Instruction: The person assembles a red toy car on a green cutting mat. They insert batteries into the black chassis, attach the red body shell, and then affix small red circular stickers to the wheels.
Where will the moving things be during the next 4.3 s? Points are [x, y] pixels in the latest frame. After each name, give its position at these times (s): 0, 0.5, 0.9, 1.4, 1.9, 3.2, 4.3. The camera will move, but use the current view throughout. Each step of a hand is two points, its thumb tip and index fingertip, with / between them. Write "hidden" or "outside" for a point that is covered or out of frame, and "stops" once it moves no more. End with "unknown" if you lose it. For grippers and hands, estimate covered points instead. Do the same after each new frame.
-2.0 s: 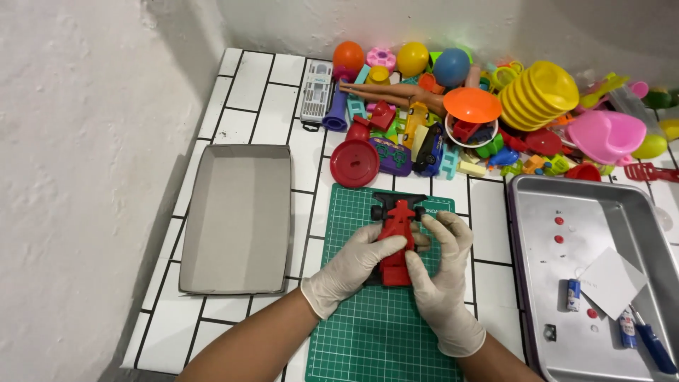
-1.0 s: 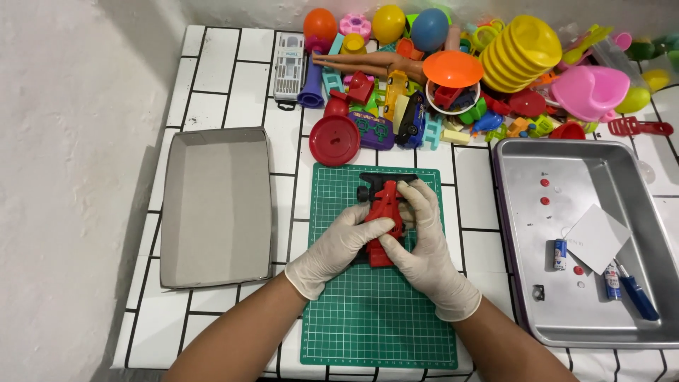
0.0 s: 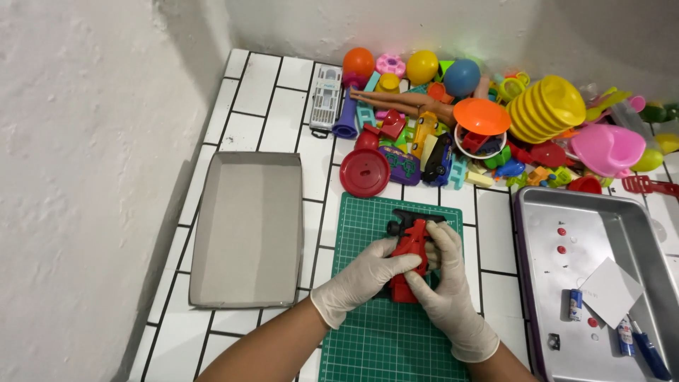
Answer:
red toy race car: [408, 257] [411, 254] [412, 255] [413, 248] [401, 226] [400, 236] [442, 273]
left hand: [422, 255]/[435, 253] [426, 247]/[436, 244] [424, 250]/[430, 244] [424, 245]/[423, 225] [408, 217]/[401, 212] [412, 221]/[396, 217] [468, 280]/[447, 266]
right hand: [409, 271]/[429, 225] [407, 273]/[425, 227] [408, 272]/[426, 230] [410, 263]/[432, 218] [439, 238]/[434, 217] [407, 268]/[419, 233] [449, 291]/[452, 264]

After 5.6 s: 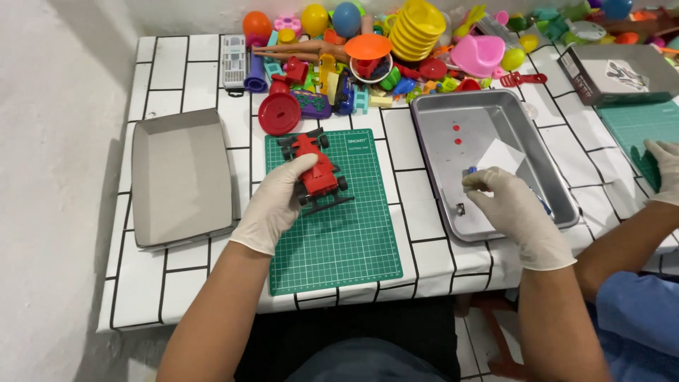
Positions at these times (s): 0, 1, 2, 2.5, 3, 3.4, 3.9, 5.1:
red toy race car: [314, 170] [330, 169] [350, 185] [354, 188] [357, 185] [355, 179] [357, 179] [322, 160]
small black clip: [460, 209] [414, 210] hidden hidden hidden hidden hidden hidden
left hand: [320, 153]/[316, 154] [330, 152]/[328, 155] [360, 167]/[358, 169] [365, 167]/[362, 173] [366, 166]/[362, 170] [364, 157]/[360, 163] [363, 161]/[360, 165] [336, 149]/[329, 146]
right hand: [470, 193]/[466, 181] [420, 222]/[416, 214] [364, 220]/[363, 227] [367, 218]/[366, 215] [374, 207]/[372, 206] [370, 200]/[376, 190] [369, 206]/[380, 194] [337, 194]/[331, 169]

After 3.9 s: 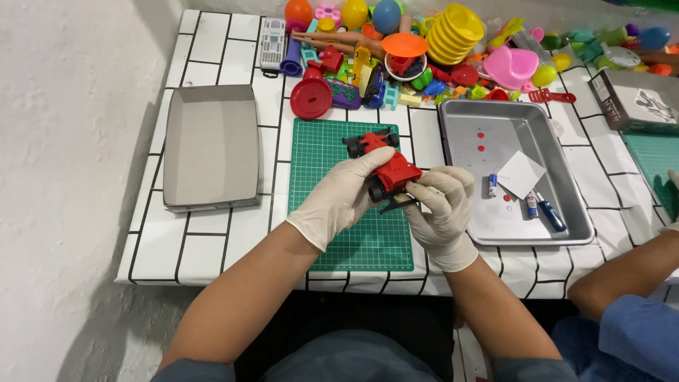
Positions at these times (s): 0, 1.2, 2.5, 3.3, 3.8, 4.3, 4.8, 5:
red toy race car: [387, 167] [353, 145] [351, 155] [355, 160] [353, 165] stops
small red disc: [481, 149] [481, 149] [481, 149] hidden hidden hidden [382, 124] [380, 125]
left hand: [397, 149]/[390, 155] [368, 136]/[360, 134] [351, 147]/[352, 143] [368, 158]/[361, 143] [364, 167]/[361, 141] [363, 163]/[364, 144] stops
right hand: [396, 193]/[408, 184] [365, 179]/[363, 154] [371, 176]/[371, 155] [433, 143]/[429, 135] [482, 150]/[484, 147] [403, 119]/[403, 108] [381, 131]/[384, 117] [379, 132]/[381, 118]

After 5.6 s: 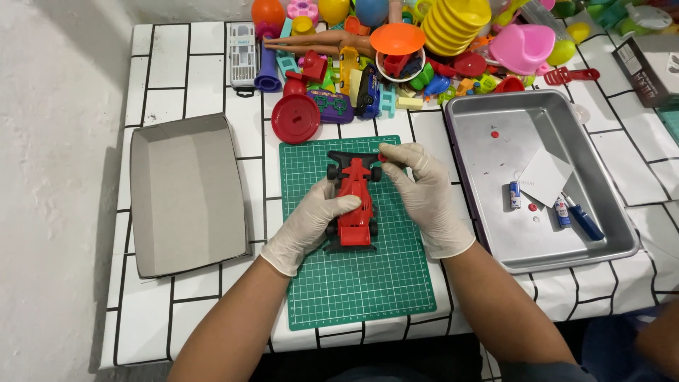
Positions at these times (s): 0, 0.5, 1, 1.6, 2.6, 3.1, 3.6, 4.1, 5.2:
red toy race car: [353, 203] [346, 193] [349, 194] [362, 208] [385, 229] stops
small red disc: [382, 157] [371, 144] [371, 147] [387, 160] [412, 183] stops
left hand: [365, 205]/[366, 176] [351, 193]/[353, 169] [356, 191]/[355, 169] [372, 209]/[371, 180] [397, 237]/[394, 205] [396, 238]/[393, 207] [400, 240]/[393, 201] stops
right hand: [377, 166]/[380, 147] [428, 160]/[425, 148] [502, 174]/[500, 168] [481, 160]/[479, 151] [412, 182]/[416, 179] [411, 181]/[414, 179] [414, 181]/[416, 181] [417, 184]/[421, 184] [420, 183]/[421, 189]

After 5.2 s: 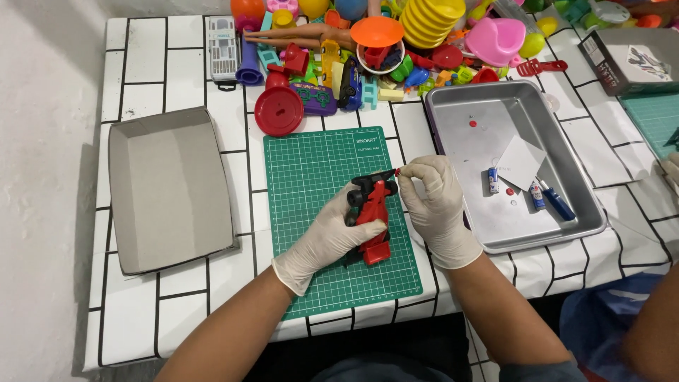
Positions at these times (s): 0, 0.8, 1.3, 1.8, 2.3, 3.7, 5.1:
small red disc: [472, 123] [472, 123] [472, 123] [472, 123] [472, 123] [470, 123] [368, 179]
left hand: [388, 228]/[383, 187] [389, 232]/[385, 194] [387, 225]/[380, 188] [388, 227]/[381, 197] [387, 230]/[383, 198] [380, 219]/[366, 169] [385, 242]/[382, 176]
right hand: [403, 169]/[405, 175] [404, 169]/[405, 174] [404, 172]/[407, 171] [403, 170]/[403, 171] [405, 169]/[404, 174] [470, 128]/[475, 121] [371, 182]/[365, 172]

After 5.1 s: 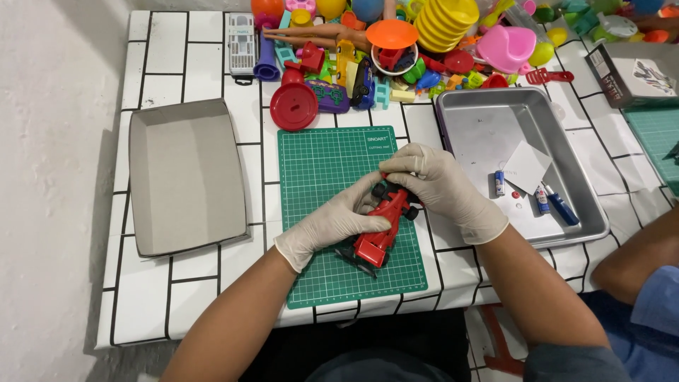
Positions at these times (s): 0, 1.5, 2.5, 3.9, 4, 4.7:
right hand: [385, 177]/[379, 167] [391, 182]/[384, 169] [395, 187]/[390, 172] [476, 164]/[472, 164] [479, 164]/[474, 162] [476, 156]/[470, 155]

